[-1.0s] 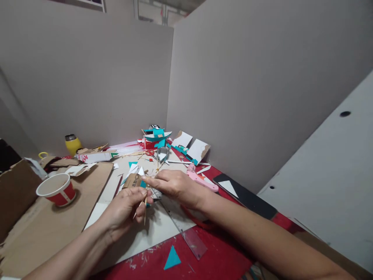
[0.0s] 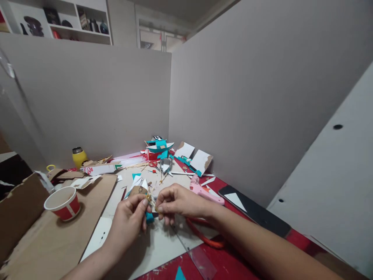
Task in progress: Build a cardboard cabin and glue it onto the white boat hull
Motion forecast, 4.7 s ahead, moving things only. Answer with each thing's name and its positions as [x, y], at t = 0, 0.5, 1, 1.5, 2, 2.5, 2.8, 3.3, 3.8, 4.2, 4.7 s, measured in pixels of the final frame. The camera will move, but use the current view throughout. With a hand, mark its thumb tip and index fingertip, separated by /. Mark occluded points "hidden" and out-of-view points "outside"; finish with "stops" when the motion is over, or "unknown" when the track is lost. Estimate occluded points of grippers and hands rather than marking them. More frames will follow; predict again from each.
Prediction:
small wooden sticks tied with a yellow rubber band: [150, 201] [150, 199] [150, 202] [158, 218] [158, 200] [156, 200] [154, 201] [151, 195] [147, 189] [149, 194] [146, 187]
left hand: [150, 199]/[151, 211] [149, 205]/[152, 201] [153, 205]/[150, 217] [157, 221]/[157, 229] [156, 205]/[159, 211] [141, 215]/[156, 204] [141, 213]/[151, 215] [149, 209]/[155, 214] [149, 191]/[151, 195] [149, 194]/[153, 193] [147, 188]/[146, 184]
right hand: [157, 213]/[157, 215] [155, 220]/[153, 212] [159, 201]/[146, 194] [161, 223]/[160, 226] [162, 194]/[162, 195] [160, 194]/[161, 195] [157, 192]/[158, 198] [154, 208]/[146, 208] [158, 199]/[153, 198] [148, 216]/[145, 209] [152, 204]/[152, 209]

